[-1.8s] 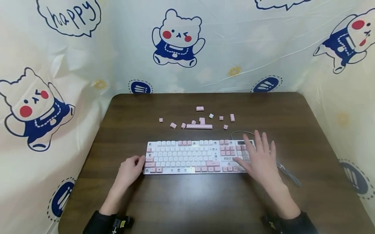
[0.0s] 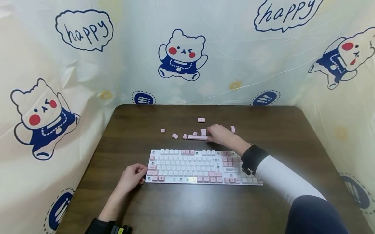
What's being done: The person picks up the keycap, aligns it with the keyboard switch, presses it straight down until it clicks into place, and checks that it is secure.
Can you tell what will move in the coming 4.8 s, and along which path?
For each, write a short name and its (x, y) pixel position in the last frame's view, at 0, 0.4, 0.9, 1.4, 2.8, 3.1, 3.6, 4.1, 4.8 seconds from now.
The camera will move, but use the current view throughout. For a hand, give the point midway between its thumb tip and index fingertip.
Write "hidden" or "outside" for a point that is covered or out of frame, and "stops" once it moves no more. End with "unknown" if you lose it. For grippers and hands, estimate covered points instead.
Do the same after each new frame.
long pink spacebar keycap: (200, 138) (200, 139) (199, 139) (198, 140) (185, 162) (183, 167) (181, 171) (179, 172) (180, 174)
left hand: (140, 171) (141, 171) (141, 171) (141, 170) (141, 170) (141, 170) (139, 166) (162, 176) (166, 177)
right hand: (202, 139) (202, 140) (202, 142) (201, 145) (189, 165) (187, 170) (186, 174) (184, 175) (184, 176)

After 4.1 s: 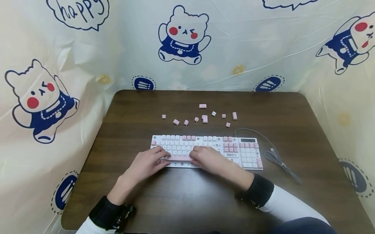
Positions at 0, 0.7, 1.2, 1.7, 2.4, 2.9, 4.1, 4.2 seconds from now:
left hand: (164, 162) (167, 163) (167, 164) (167, 165) (168, 165) (168, 165) (163, 157) (160, 153)
right hand: (185, 161) (185, 163) (185, 164) (185, 164) (185, 163) (182, 168) (194, 161) (198, 159)

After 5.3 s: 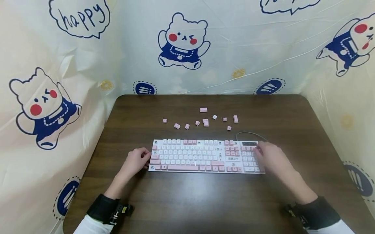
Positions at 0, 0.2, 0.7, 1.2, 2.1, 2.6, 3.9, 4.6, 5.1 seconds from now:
white and pink keyboard: (207, 156) (207, 156) (208, 155) (206, 150) stops
oblong pink keycap: (236, 119) (236, 119) (236, 119) (236, 119) (236, 119) (236, 119) (238, 120) (260, 142) (258, 147)
right hand: (251, 151) (257, 151) (255, 151) (253, 145) (241, 123) (230, 119) (233, 122) (254, 142) (253, 148)

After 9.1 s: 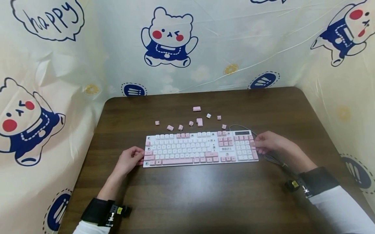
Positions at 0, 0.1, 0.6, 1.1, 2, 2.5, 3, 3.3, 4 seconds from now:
right hand: (248, 146) (247, 146) (248, 146) (248, 146) (248, 146) (248, 145) (248, 145) (248, 145) (249, 139)

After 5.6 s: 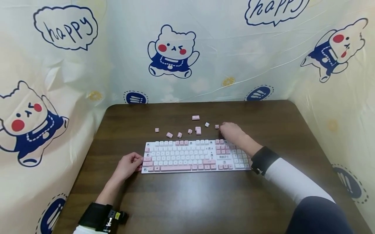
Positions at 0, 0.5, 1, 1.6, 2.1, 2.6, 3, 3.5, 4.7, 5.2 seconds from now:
small square pink keycap: (221, 134) (223, 134) (227, 152) (224, 159) stops
right hand: (218, 133) (216, 134) (220, 155) (217, 163) stops

